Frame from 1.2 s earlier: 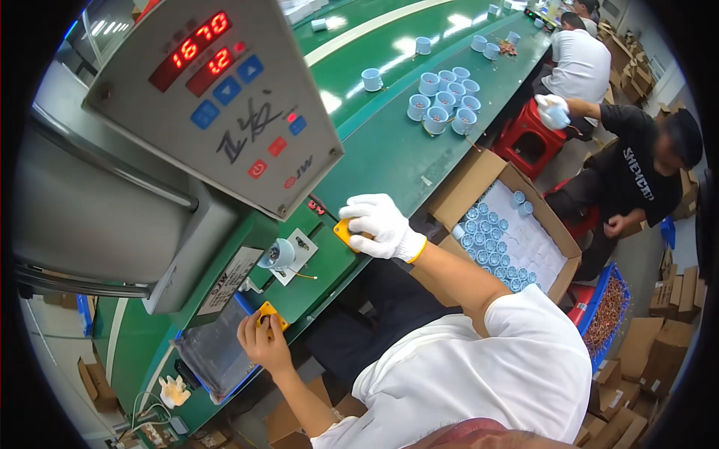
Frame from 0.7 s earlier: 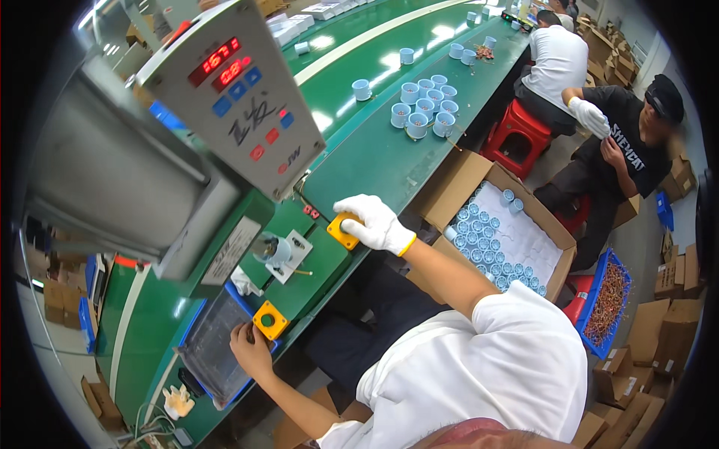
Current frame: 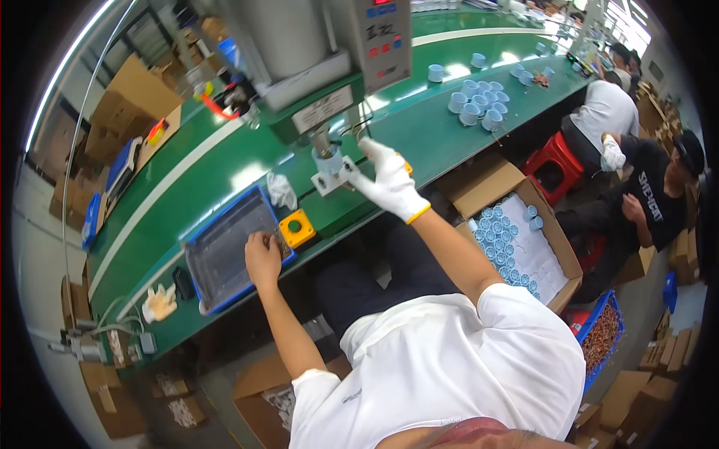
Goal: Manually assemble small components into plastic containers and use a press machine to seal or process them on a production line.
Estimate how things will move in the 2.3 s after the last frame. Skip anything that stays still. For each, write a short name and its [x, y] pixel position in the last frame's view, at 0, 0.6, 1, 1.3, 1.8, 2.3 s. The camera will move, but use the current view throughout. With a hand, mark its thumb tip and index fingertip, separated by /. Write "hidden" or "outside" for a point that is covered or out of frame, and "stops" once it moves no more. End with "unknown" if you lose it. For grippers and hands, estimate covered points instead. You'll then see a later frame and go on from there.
light blue plastic cup with wired component: [328, 162] [346, 144] [413, 59] hidden hidden hidden
left hand: [273, 238]/[270, 239] [273, 238]/[269, 240] [262, 246]/[262, 246] [251, 270]/[250, 270] [243, 308]/[234, 300] [243, 299]/[240, 295]
right hand: [351, 176]/[364, 145] [337, 152]/[345, 131] [407, 63]/[415, 63] [383, 44]/[388, 47] [347, 45]/[359, 31] [354, 40]/[361, 30]

